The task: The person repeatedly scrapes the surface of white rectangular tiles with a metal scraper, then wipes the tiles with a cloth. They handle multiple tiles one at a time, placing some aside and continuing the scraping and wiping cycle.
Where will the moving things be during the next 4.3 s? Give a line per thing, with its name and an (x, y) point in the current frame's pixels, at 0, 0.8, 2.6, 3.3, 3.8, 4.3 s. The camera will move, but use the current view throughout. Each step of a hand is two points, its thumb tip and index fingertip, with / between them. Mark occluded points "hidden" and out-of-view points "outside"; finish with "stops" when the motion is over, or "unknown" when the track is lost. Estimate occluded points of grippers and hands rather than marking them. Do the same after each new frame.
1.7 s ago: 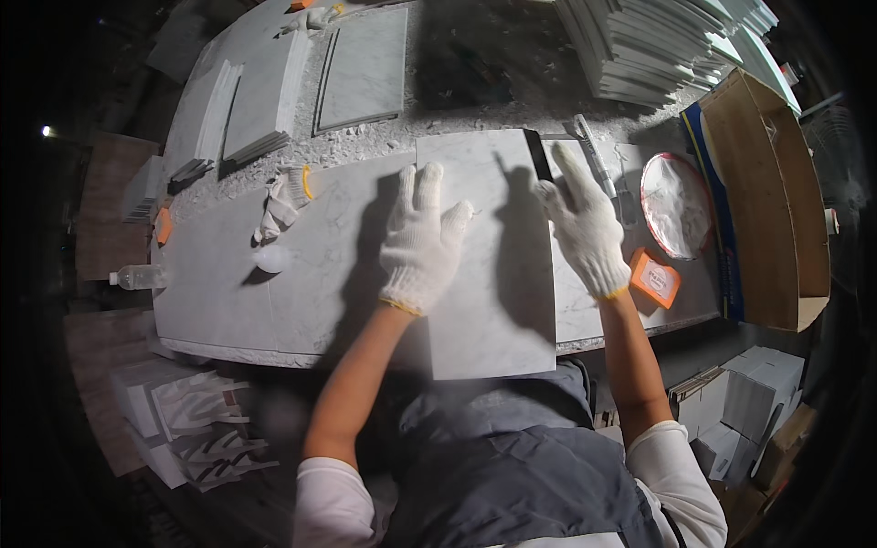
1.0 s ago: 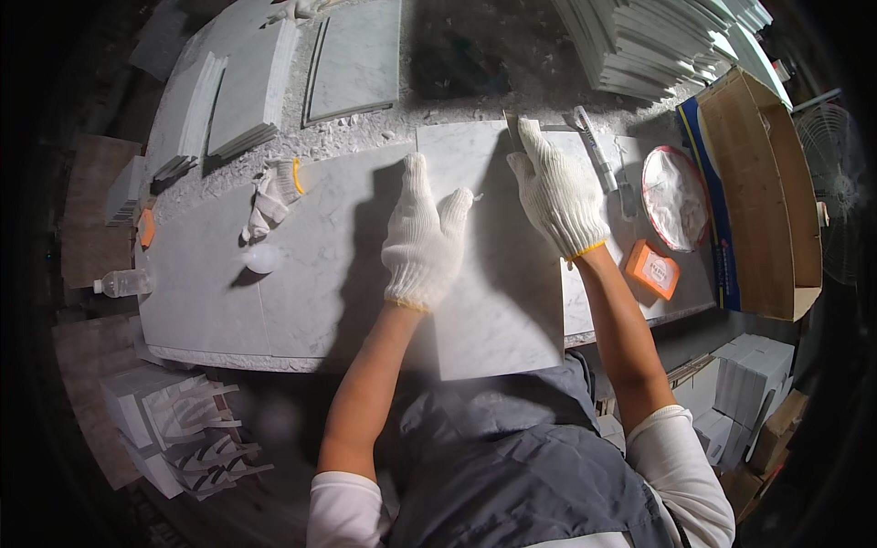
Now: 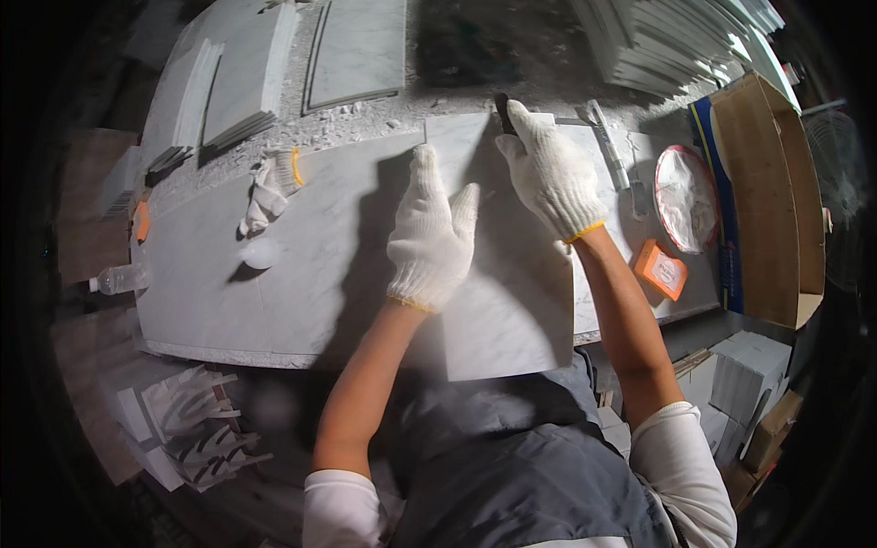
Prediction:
metal scraper blade: (504, 115) (615, 207) (611, 215) (571, 264) (574, 265) (617, 259)
left hand: (474, 193)/(424, 151) (546, 227)/(539, 170) (457, 292)/(486, 226) (523, 375)/(526, 351) (504, 352)/(514, 340) (528, 390)/(533, 373)
right hand: (502, 145)/(512, 118) (606, 234)/(611, 202) (597, 251)/(587, 237) (562, 292)/(555, 277) (567, 291)/(562, 279) (597, 282)/(586, 266)

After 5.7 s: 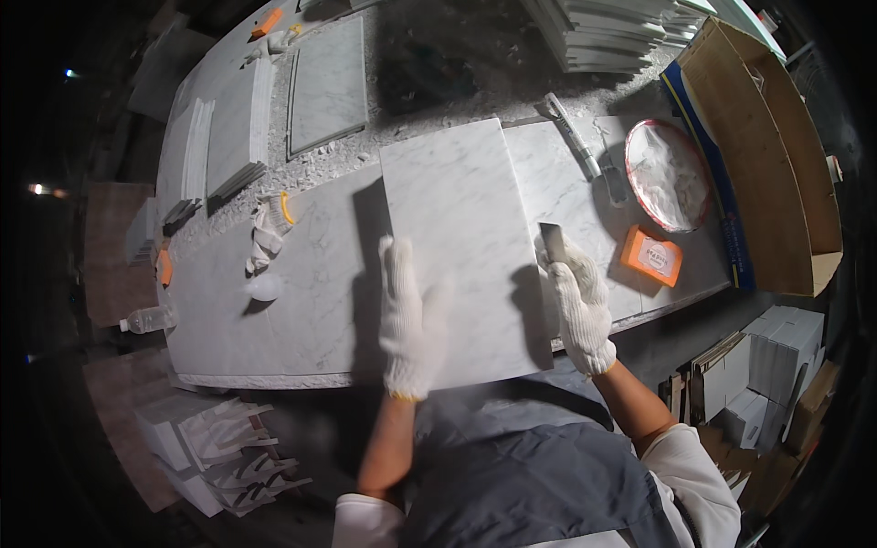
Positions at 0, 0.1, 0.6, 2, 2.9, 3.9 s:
white marble tile: (462, 249) (463, 251) (461, 272) (438, 276) (467, 278) (455, 273)
metal scraper blade: (552, 241) (520, 246) (502, 326) (658, 206) (670, 207) (566, 203)
left hand: (439, 273)/(398, 229) (441, 301)/(398, 260) (435, 316)/(404, 266) (360, 300)/(351, 285) (181, 357)/(126, 310) (471, 354)/(454, 325)
right hand: (555, 273)/(547, 256) (532, 274)/(529, 253) (519, 336)/(514, 322) (676, 223)/(675, 210) (693, 227)/(691, 213) (591, 232)/(596, 205)

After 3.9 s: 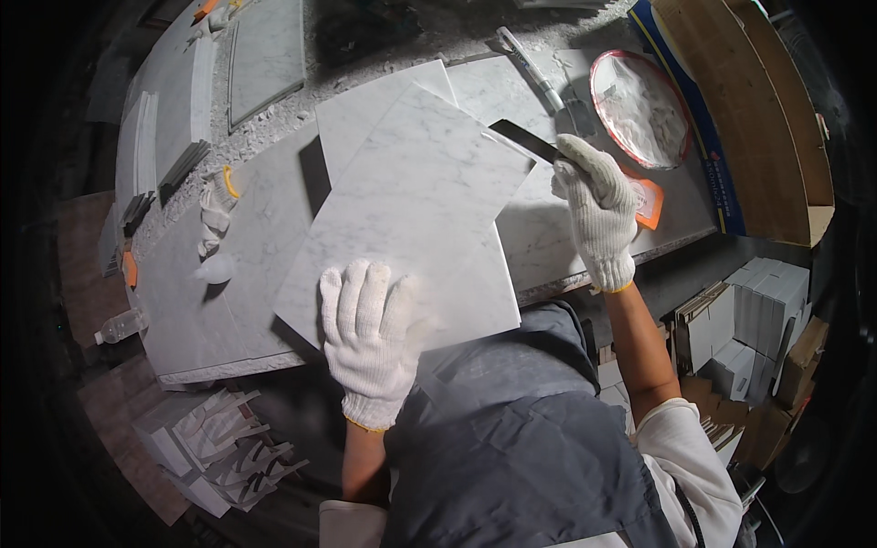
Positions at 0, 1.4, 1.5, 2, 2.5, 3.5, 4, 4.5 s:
white marble tile: (404, 226) (373, 218) stops
metal scraper blade: (525, 140) (507, 223) (506, 216) (511, 231) (534, 224) (551, 179) (545, 182) (544, 182)
small translucent squeeze bottle: (215, 270) (215, 270) (215, 270) (215, 270) (215, 270) (332, 245) (431, 211) (437, 208)
left hand: (431, 315)/(408, 285) (445, 295)/(440, 270) unknown
right hand: (557, 170)/(561, 140) (531, 257)/(518, 219) (530, 253)/(516, 216) (537, 270)/(519, 230) (566, 265)/(547, 228) (557, 215)/(560, 183) stops

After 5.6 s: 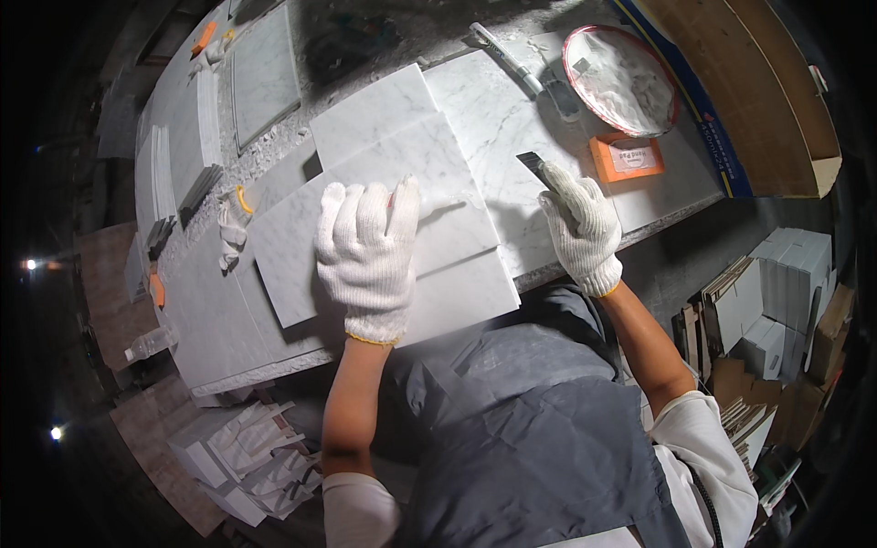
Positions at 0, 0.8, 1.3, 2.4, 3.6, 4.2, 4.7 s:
metal scraper blade: (534, 166) (536, 168) (548, 166) (621, 116) (507, 187) (494, 187) (546, 181)
small translucent squeeze bottle: (426, 200) (426, 199) (229, 281) (242, 282) stops
left hand: (396, 210)/(410, 185) (397, 214)/(410, 186) (236, 272)/(228, 273) (284, 321)/(251, 320) (344, 296)/(316, 285) (409, 286)/(393, 270) (472, 230)/(435, 178)
right hand: (547, 201)/(547, 166) (549, 200)/(549, 166) (557, 195)/(560, 162) (639, 135)/(636, 109) (522, 206)/(517, 172) (519, 210)/(506, 172) (565, 208)/(561, 178)

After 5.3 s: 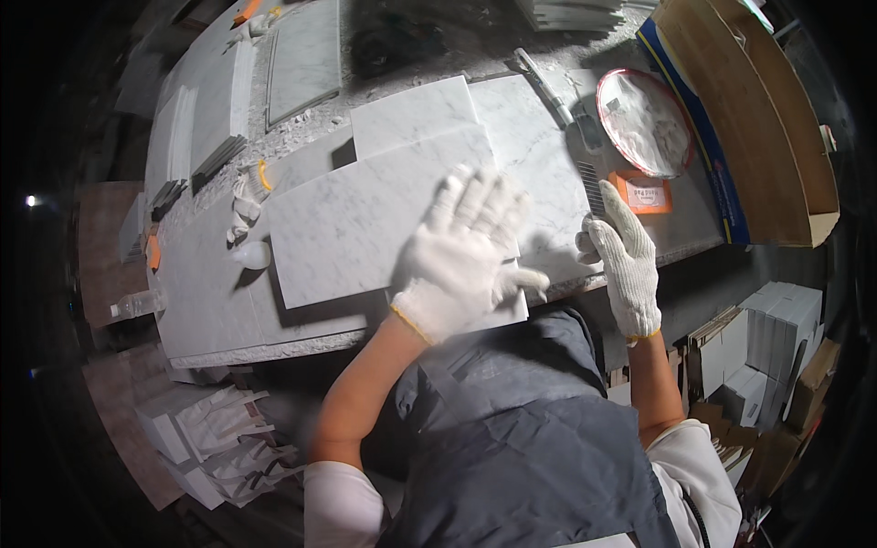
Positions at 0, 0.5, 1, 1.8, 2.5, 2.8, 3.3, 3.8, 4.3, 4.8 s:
metal scraper blade: (592, 189) (532, 178) (480, 184) (486, 224) (561, 218) (574, 194) (515, 278) (543, 215) (481, 183) (482, 216)
left hand: (526, 269)/(498, 179) (562, 375)/(575, 331) (474, 285)/(476, 266) (476, 284)/(481, 268) (464, 247)/(443, 202) (589, 400)/(605, 338) (509, 282)/(501, 261) (486, 313)/(475, 293) (486, 300)/(486, 280) (489, 304)/(485, 280)
right hand: (595, 223)/(599, 195) (556, 200)/(551, 169) (519, 200)/(501, 174) (527, 218)/(496, 205) (582, 239)/(582, 203) (589, 225)/(589, 194) (520, 306)/(504, 248) (571, 237)/(563, 214) (519, 189)/(500, 170) (524, 224)/(501, 205)

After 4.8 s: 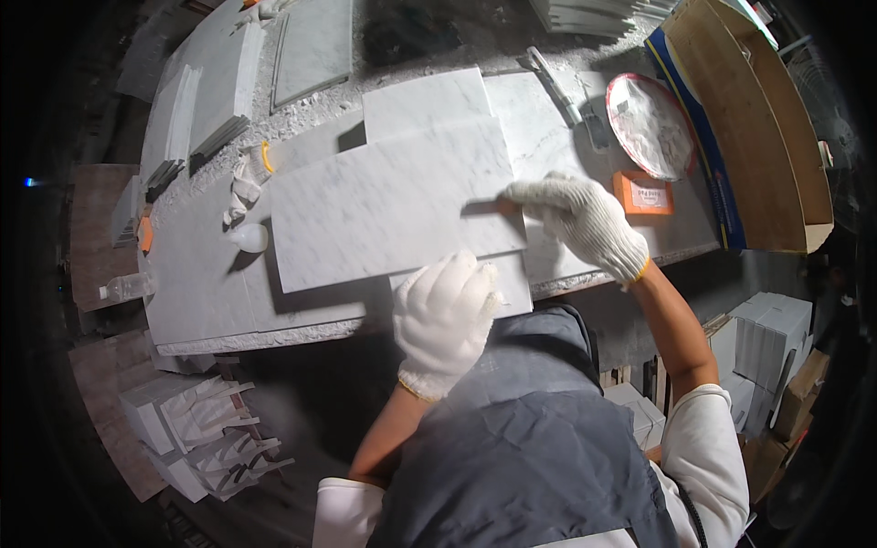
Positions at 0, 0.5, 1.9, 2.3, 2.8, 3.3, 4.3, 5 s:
metal scraper blade: (491, 207) (515, 295) hidden hidden hidden hidden hidden (478, 305)
small gray sandpaper piece: (596, 132) (596, 132) (566, 195) (570, 210) (562, 204) (507, 204) (506, 193) (583, 169)
left hand: (494, 295)/(492, 270) (497, 296)/(498, 288) (494, 322)/(496, 315) (490, 322)/(490, 309) (513, 333)/(509, 318) (529, 313)/(523, 298) (520, 304)/(506, 296) (510, 314)/(504, 303)
right hand: (532, 217)/(510, 197) (543, 298)/(532, 267) (582, 202)/(580, 185) (590, 221)/(609, 194) (576, 219)/(583, 206) (535, 221)/(514, 208) (546, 214)/(511, 200) (581, 196)/(578, 170)

